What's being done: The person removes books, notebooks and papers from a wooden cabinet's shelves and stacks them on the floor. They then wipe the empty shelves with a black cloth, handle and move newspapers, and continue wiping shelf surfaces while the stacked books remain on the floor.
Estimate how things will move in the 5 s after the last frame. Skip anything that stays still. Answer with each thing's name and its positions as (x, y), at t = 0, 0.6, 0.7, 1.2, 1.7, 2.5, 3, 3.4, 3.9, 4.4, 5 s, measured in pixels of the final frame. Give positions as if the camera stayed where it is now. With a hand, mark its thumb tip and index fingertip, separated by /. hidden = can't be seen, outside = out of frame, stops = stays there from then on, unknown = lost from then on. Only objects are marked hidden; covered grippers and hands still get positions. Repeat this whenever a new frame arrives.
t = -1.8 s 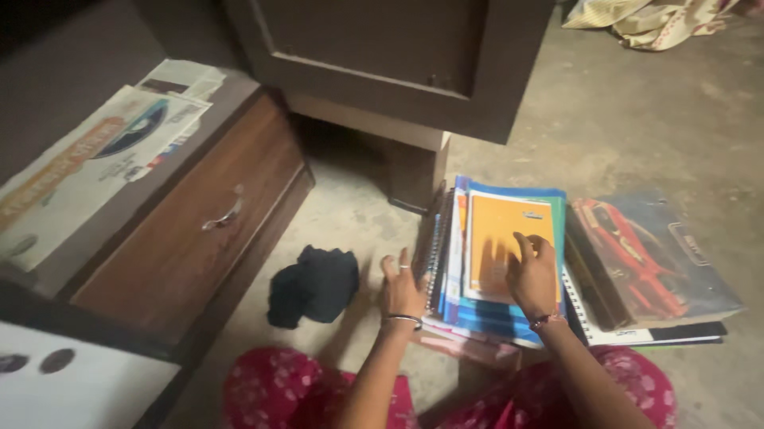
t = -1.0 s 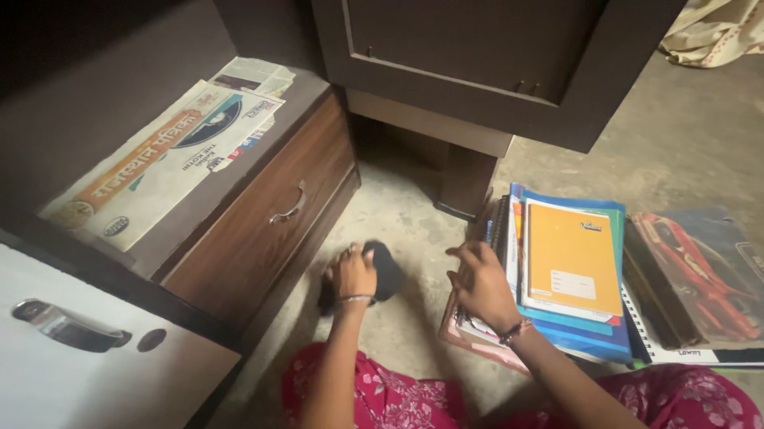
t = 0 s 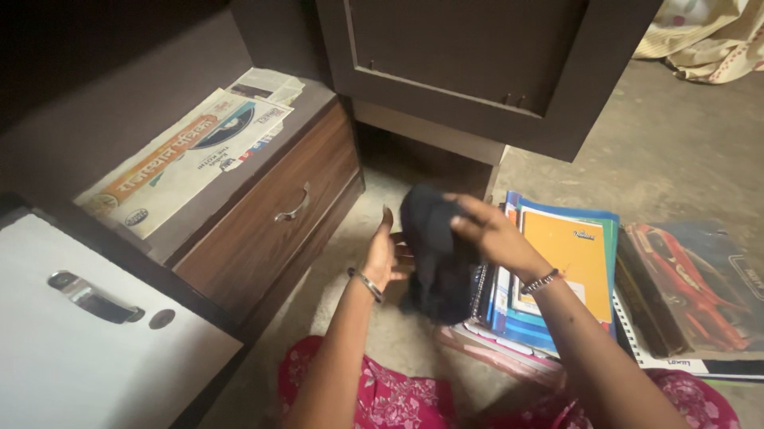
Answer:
black cloth: (438, 253) (429, 221) (432, 225) (475, 252) (433, 183) (369, 187) (367, 158) (277, 74) outside outside outside
left hand: (385, 213)/(415, 238) (424, 203)/(426, 191) (408, 191)/(415, 196) (460, 227)/(426, 207) (391, 197)/(379, 174) (335, 143)/(333, 120) (349, 203)/(326, 147) (297, 118)/(280, 97) (176, 115)/(124, 80) (126, 77)/(54, 24) (113, 16)/outside
right hand: (455, 220)/(445, 200) (459, 216)/(459, 223) (469, 189)/(462, 187) (473, 166)/(481, 166) (496, 177)/(500, 183) (404, 218)/(409, 184) (403, 131)/(386, 122) (325, 73)/(299, 65) outside outside outside

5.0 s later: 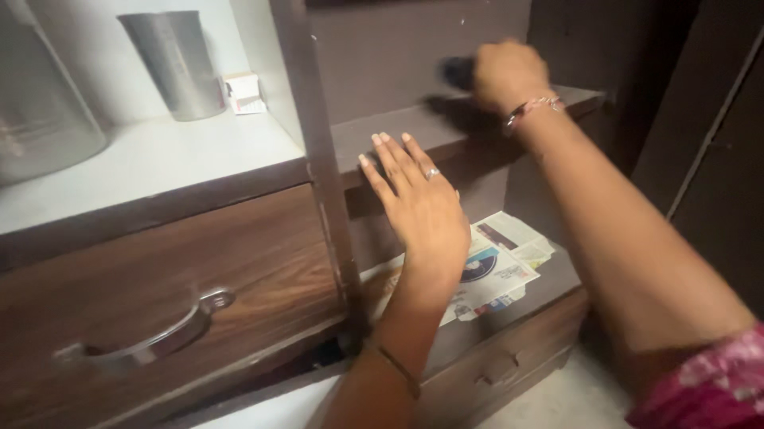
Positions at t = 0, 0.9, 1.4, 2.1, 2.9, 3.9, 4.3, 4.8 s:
black cloth: (461, 73) (422, 94) (497, 66) (513, 85) (660, 81) (484, 81) (583, 83) (564, 48)
left hand: (443, 190)/(402, 139) (456, 102)/(418, 92) (459, 115)/(430, 106) (460, 118)/(433, 105) (455, 116)/(432, 95) (460, 118)/(437, 94) (455, 119)/(431, 95) (456, 117)/(430, 89)
right hand: (464, 89)/(481, 77) (440, 95)/(426, 88) (509, 68)/(518, 57) (533, 83)/(539, 82) (590, 99)/(592, 88) (501, 89)/(505, 74) (532, 95)/(542, 91) (578, 76)/(588, 56)

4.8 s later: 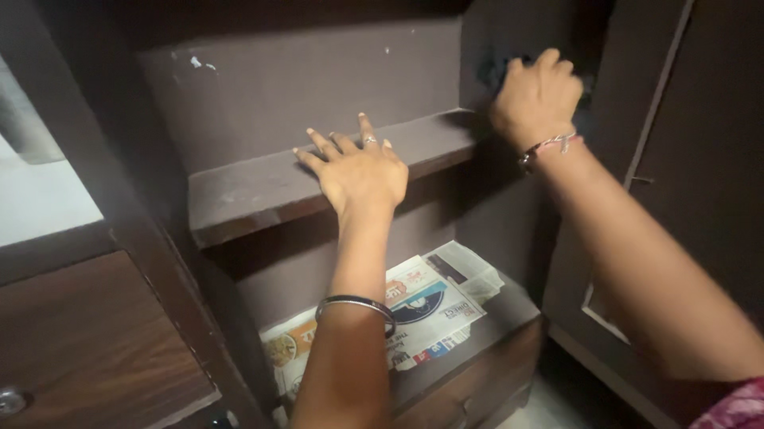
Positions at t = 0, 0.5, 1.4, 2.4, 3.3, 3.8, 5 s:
black cloth: (499, 74) (462, 109) (446, 105) (454, 113) (346, 133) (329, 132) (261, 164)
left hand: (384, 147)/(358, 117) (385, 147)/(357, 118) (382, 154)/(359, 130) (382, 152)/(354, 123) (392, 154)/(357, 101) (251, 276)/(221, 250) (259, 286)/(230, 286)
right hand: (515, 102)/(523, 83) (479, 117)/(490, 106) (453, 120)/(472, 111) (461, 104)/(468, 104) (367, 132)/(383, 131) (357, 141)/(362, 129) (268, 144)/(236, 138)

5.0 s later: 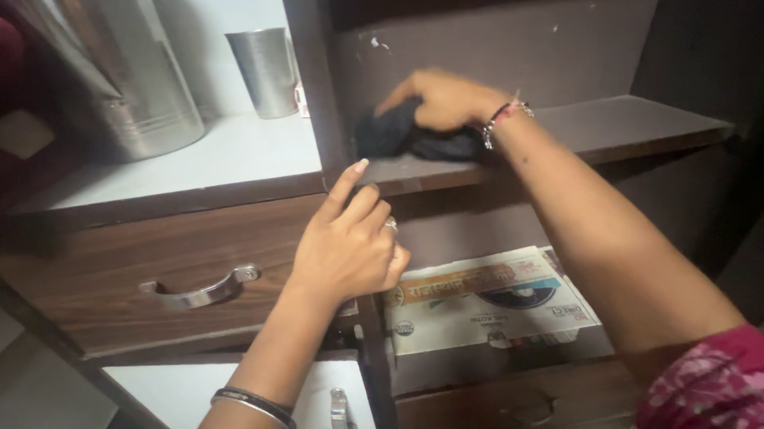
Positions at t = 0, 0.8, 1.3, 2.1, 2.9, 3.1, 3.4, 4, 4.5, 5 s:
black cloth: (408, 135) (497, 117) (469, 199) (389, 153) (462, 218) (385, 140) (493, 155) (530, 111) (628, 105) (575, 57)
left hand: (397, 241)/(375, 235) (404, 263)/(387, 252) (405, 260)/(388, 247) (405, 258)/(385, 249) (404, 252)/(383, 244) (401, 250)/(388, 238) (439, 229)/(423, 185) (551, 159)/(484, 120) (555, 154)/(491, 145) (551, 156)/(492, 140)
right hand: (418, 118)/(392, 109) (501, 98)/(471, 74) (438, 185)/(415, 171) (399, 144)/(387, 140) (436, 186)/(406, 170) (423, 159)/(390, 126) (514, 141)/(511, 125) (559, 114)/(553, 106) (632, 102)/(651, 95) (586, 87)/(595, 80)

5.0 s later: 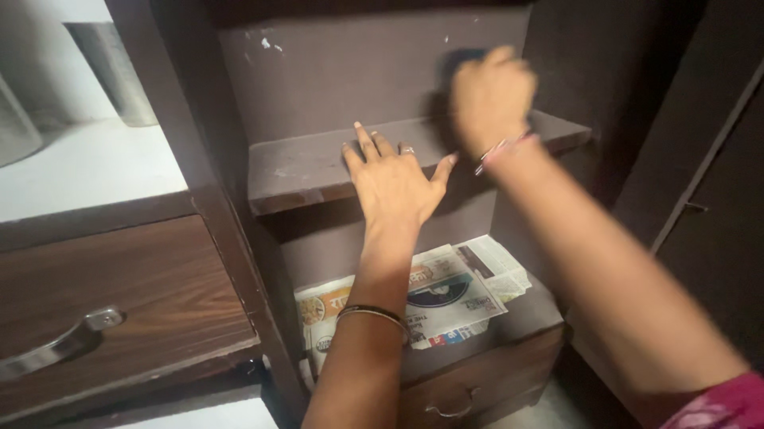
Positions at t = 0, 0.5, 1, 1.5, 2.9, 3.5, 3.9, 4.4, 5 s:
black cloth: (466, 66) (549, 129) (468, 132) (467, 156) (564, 420) outside outside outside outside
folded newspaper sheets: (421, 300) (421, 300) (421, 300) (421, 300) (413, 295) (406, 293) (418, 323) (450, 328) outside
left hand: (451, 158)/(398, 143) (454, 160)/(399, 147) (455, 170)/(402, 144) (444, 181)/(403, 147) (433, 327)/(434, 323) (428, 327)/(433, 328) (453, 340)/(461, 321) (465, 382)/(484, 361) outside
right hand: (477, 94)/(484, 88) (569, 127)/(579, 124) (490, 140)/(480, 122) (488, 202)/(479, 142) (585, 420)/(593, 374) outside/(576, 392) outside/(612, 415) outside outside

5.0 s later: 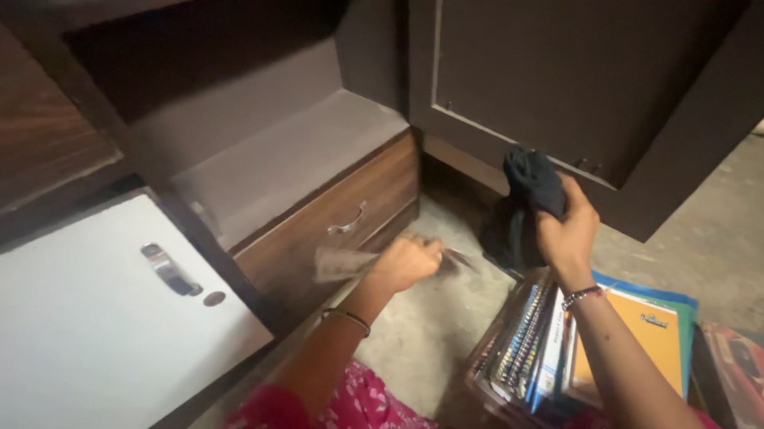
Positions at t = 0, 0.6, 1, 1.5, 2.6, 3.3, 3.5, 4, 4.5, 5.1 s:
black cloth: (525, 209) (505, 247) (473, 252) (259, 202) (215, 194) (224, 157) (246, 152) (222, 171) (202, 139) (286, 128)
folded newspaper sheets: (388, 262) (412, 311) (399, 305) stops
left hand: (423, 258)/(426, 255) (447, 339)/(446, 328) (428, 295)/(439, 268) (274, 257)/(253, 226) (269, 220)/(258, 201) (262, 214)/(249, 193) (254, 216)/(251, 209) (252, 224)/(251, 223) (258, 219)/(251, 222) (258, 220)/(253, 210)
right hand: (545, 205)/(549, 174) (524, 248)/(525, 216) (479, 243)/(485, 205) (261, 200)/(273, 173) (226, 202)/(223, 195) (236, 174)/(242, 177) (249, 162)/(245, 141) (208, 172)/(209, 171) (205, 163)/(203, 151) (287, 132)/(289, 122)

